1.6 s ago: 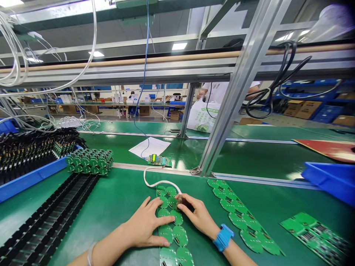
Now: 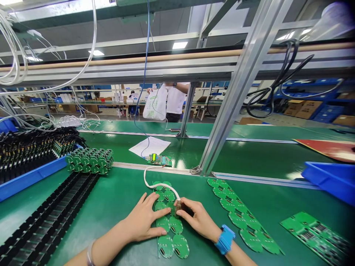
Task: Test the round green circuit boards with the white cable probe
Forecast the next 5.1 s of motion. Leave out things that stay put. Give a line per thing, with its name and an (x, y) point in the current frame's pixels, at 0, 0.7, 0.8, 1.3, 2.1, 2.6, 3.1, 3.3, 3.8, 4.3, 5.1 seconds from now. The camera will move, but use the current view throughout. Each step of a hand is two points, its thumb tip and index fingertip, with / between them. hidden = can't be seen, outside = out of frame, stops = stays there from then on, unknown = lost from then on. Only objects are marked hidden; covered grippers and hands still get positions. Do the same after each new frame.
panel of round green circuit boards: (169, 218) (168, 218) (169, 218) hidden hidden (169, 218) (169, 218) (168, 218) (165, 209) stops
left hand: (166, 236)/(171, 210) (167, 237)/(171, 209) (169, 244)/(171, 209) unknown

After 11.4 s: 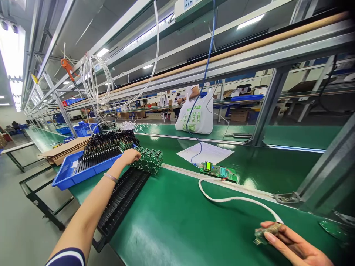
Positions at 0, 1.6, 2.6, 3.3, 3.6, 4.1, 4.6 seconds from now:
white cable test probe: (267, 233) hidden (282, 222) (253, 217) (263, 216) (270, 217) (263, 218)
panel of round green circuit boards: (339, 231) outside (236, 258) outside outside (251, 264) outside
left hand: (140, 159)/(141, 156) outside outside/(249, 245) outside outside outside outside
right hand: (261, 231)/(260, 225) (241, 216)/(243, 217) (291, 218)/(279, 210) (248, 218)/(244, 217) (260, 214)/(256, 211) (270, 212)/(266, 207) (256, 215)/(251, 212)

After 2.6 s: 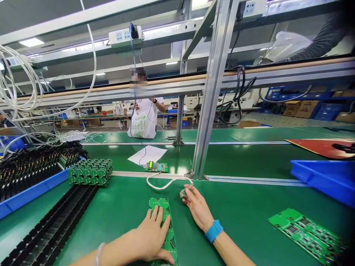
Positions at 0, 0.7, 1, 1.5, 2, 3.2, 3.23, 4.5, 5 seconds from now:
white cable test probe: (184, 193) (172, 196) (177, 193) (179, 193) (177, 195) stops
panel of round green circuit boards: (164, 233) (182, 235) (177, 234) (170, 231) (180, 233) (181, 222) (181, 222) (180, 229) (180, 229)
left hand: (179, 265)/(172, 218) outside/(187, 247) outside/(185, 238) (169, 263)/(175, 234) outside/(189, 241) (176, 244)/(182, 232) (177, 243)/(182, 231) outside/(176, 227) outside/(177, 227)
right hand: (186, 188)/(184, 186) (169, 199)/(168, 199) (174, 193)/(174, 192) (178, 189)/(178, 187) (174, 194)/(172, 193) (173, 198)/(171, 194) (173, 199)/(170, 194) (175, 195)/(172, 191) (175, 195)/(172, 191)

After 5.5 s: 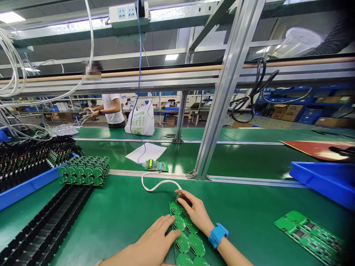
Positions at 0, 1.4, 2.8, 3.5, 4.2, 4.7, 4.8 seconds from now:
right hand: (178, 197)/(174, 193) (177, 205)/(175, 205) stops

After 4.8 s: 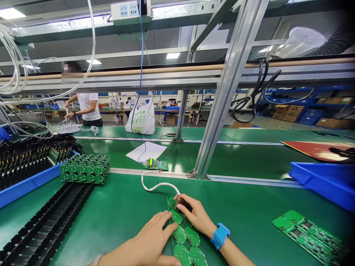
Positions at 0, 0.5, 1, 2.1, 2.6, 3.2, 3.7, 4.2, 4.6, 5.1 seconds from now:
white cable test probe: (179, 200) (178, 205) (178, 205) (177, 205) (177, 205) (177, 205) (177, 205) (177, 205) (177, 211) (175, 214)
panel of round green circuit boards: (184, 233) (181, 229) (181, 229) (181, 229) (181, 230) (181, 229) (181, 230) (181, 229) (177, 227) (177, 227)
right hand: (177, 203)/(174, 201) (175, 209)/(174, 209) (175, 210)/(174, 210) (174, 210)/(175, 211) (175, 210)/(174, 211) (174, 210)/(175, 211) (174, 210)/(174, 211) (174, 210)/(174, 211) (174, 213)/(175, 215) (171, 217)/(173, 218)

